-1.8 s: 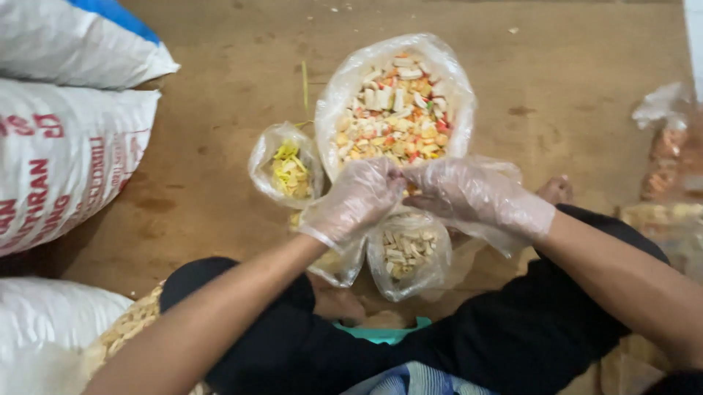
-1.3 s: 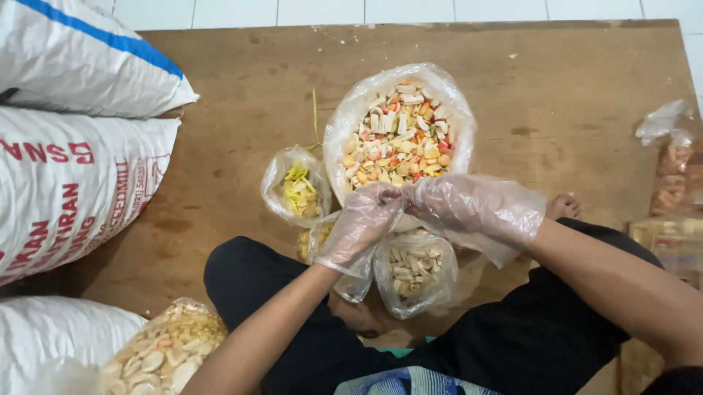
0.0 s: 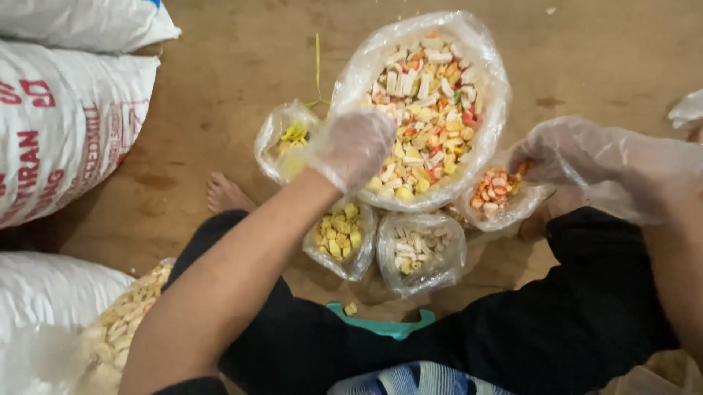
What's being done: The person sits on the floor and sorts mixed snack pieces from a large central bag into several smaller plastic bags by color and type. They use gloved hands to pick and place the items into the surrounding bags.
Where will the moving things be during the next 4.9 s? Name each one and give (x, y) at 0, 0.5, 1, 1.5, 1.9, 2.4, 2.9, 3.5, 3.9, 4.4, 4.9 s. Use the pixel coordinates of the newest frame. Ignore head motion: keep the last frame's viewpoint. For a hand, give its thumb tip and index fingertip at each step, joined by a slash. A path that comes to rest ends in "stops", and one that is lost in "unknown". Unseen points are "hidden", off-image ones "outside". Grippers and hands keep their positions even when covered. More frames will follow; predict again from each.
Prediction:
left hand: (371, 131)/(375, 159) (365, 135)/(372, 158) (375, 142)/(376, 149) (376, 152)/(377, 156) (379, 152)/(381, 159) (378, 148)/(380, 156) (385, 142)/(394, 146) (418, 119)/(422, 107) (423, 125)/(417, 123) (449, 128)/(442, 119) (443, 115)/(436, 106)
right hand: (561, 151)/(516, 162) (514, 170)/(499, 165) (441, 165)/(444, 166) (441, 163)/(441, 165) (436, 163)/(435, 174) (434, 160)/(438, 171) (441, 158)/(438, 150) (420, 167)/(424, 174) (419, 161)/(426, 164) (454, 139)/(443, 136) (460, 128)/(448, 118)

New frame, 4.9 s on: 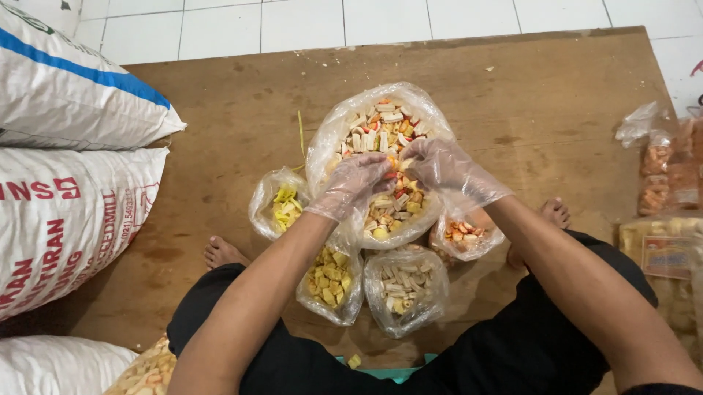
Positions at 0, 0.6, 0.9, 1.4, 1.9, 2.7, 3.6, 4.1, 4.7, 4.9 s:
orange and white snack piece: (393, 163) (408, 166) (404, 165) (396, 162) (351, 139) hidden hidden hidden hidden hidden
red and white snack piece: hidden hidden hidden hidden hidden hidden (377, 172) (375, 176) (397, 183) (402, 178)
left hand: (393, 164)/(388, 158) (403, 171)/(399, 169) (408, 178)/(404, 177) (412, 174)/(396, 149) (370, 144)/(370, 135) (346, 152)/(353, 150) (374, 174)/(377, 163) (380, 183)/(383, 163) (414, 189)/(412, 177) (414, 178)/(408, 166)
right hand: (409, 172)/(400, 165) (418, 166)/(404, 161) (410, 178)/(406, 176) (472, 195)/(465, 194) (495, 197)/(481, 188) (492, 190)/(486, 184) (471, 188)/(476, 198) (497, 201)/(484, 183) (402, 193)/(387, 180) (414, 196)/(400, 186)

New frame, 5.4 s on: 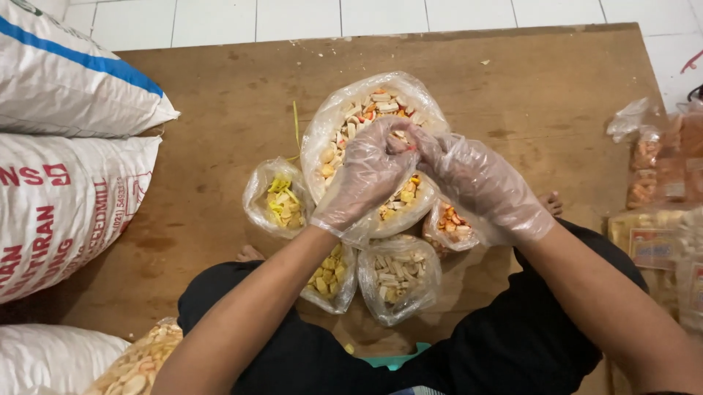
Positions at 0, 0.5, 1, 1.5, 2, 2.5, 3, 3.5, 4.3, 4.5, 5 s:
red and white snack piece: (403, 140) (386, 174) (392, 141) hidden hidden hidden hidden hidden hidden hidden hidden
left hand: (415, 141)/(411, 125) (393, 182)/(393, 145) (381, 133)/(378, 124) (377, 172)/(377, 164) (351, 199)/(346, 205) (350, 199)/(344, 206) (357, 195)/(355, 196) (388, 161)/(380, 172) (380, 156)/(382, 157) (376, 154)/(371, 150) (397, 174)/(390, 168)
right hand: (417, 192)/(407, 186) (398, 202)/(395, 199) (388, 182)/(390, 184) (469, 196)/(473, 196) (423, 173)/(407, 158) (418, 189)/(419, 184) (411, 182)/(415, 175) (402, 158)/(398, 161) (374, 149)/(371, 147) (369, 146)/(368, 144) (375, 155)/(375, 156)

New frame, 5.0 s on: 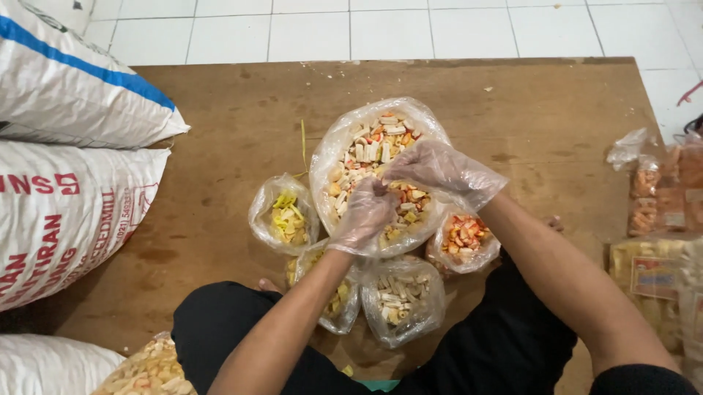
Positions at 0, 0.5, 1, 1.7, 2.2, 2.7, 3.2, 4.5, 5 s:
left hand: (407, 197)/(399, 191) (375, 201)/(377, 188) (389, 194)/(395, 189) (379, 192)/(387, 187) (410, 195)/(408, 183) (380, 158)/(385, 150) (391, 204)/(396, 204) (400, 193)/(402, 201) (400, 191)/(401, 198)
right hand: (386, 179)/(386, 180) (389, 186)/(391, 187) (405, 193)/(399, 186) (467, 209)/(457, 196) (408, 205)/(427, 194) (480, 226)/(476, 213) (413, 201)/(422, 200) (421, 193)/(427, 197) (418, 195)/(427, 197)

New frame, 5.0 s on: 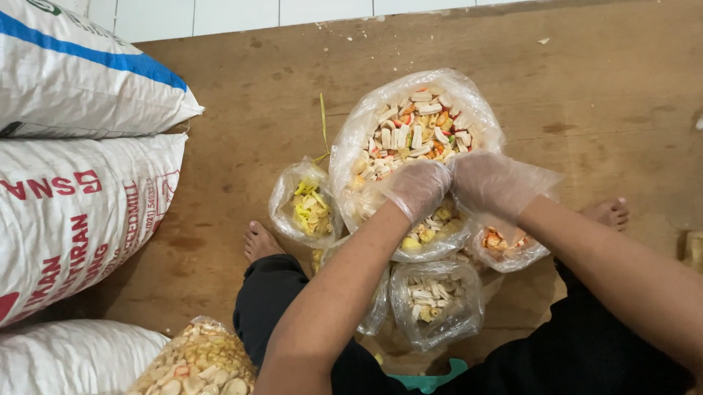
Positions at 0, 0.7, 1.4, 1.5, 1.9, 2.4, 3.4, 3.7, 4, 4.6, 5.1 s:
small bunch of orange snack pieces: hidden (483, 171) (539, 223) (542, 224) (547, 229) (543, 225) (473, 191) (457, 189) (456, 174) hidden hidden
left hand: (436, 183)/(437, 191) (425, 184)/(423, 194) (398, 191)/(402, 198) (401, 191)/(404, 199) (407, 193)/(405, 199) (414, 199)/(406, 204) (462, 186)/(454, 195) (460, 178)/(439, 196) (447, 167)/(443, 197) (394, 193)/(392, 200) (405, 200)/(411, 207)
right hand: (458, 190)/(469, 191) (492, 161)/(484, 167) (536, 222)/(523, 223) (534, 222)/(524, 225) (539, 250)/(524, 239) (537, 250)/(535, 244) (455, 213)/(467, 198) (448, 214)/(460, 199) (455, 207)/(465, 194) (523, 216)/(505, 192) (455, 192)/(463, 194)

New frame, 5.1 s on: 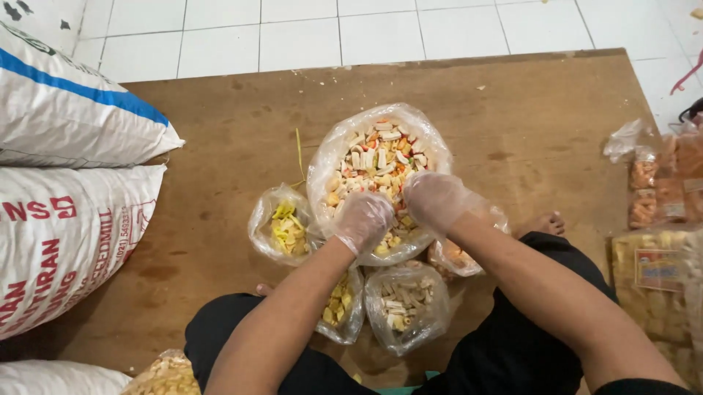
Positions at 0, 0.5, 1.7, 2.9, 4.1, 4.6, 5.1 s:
left hand: (375, 214)/(381, 221) (372, 215)/(379, 224) (371, 219)/(376, 226) (379, 196)/(381, 208) (412, 191)/(400, 165) (341, 187)/(335, 184) (337, 203)/(333, 208)
right hand: (417, 207)/(424, 209) (414, 193)/(418, 202) (408, 201)/(412, 200) (417, 202)/(418, 192) (385, 195)/(375, 193) (469, 217)/(465, 219) (421, 196)/(428, 191)

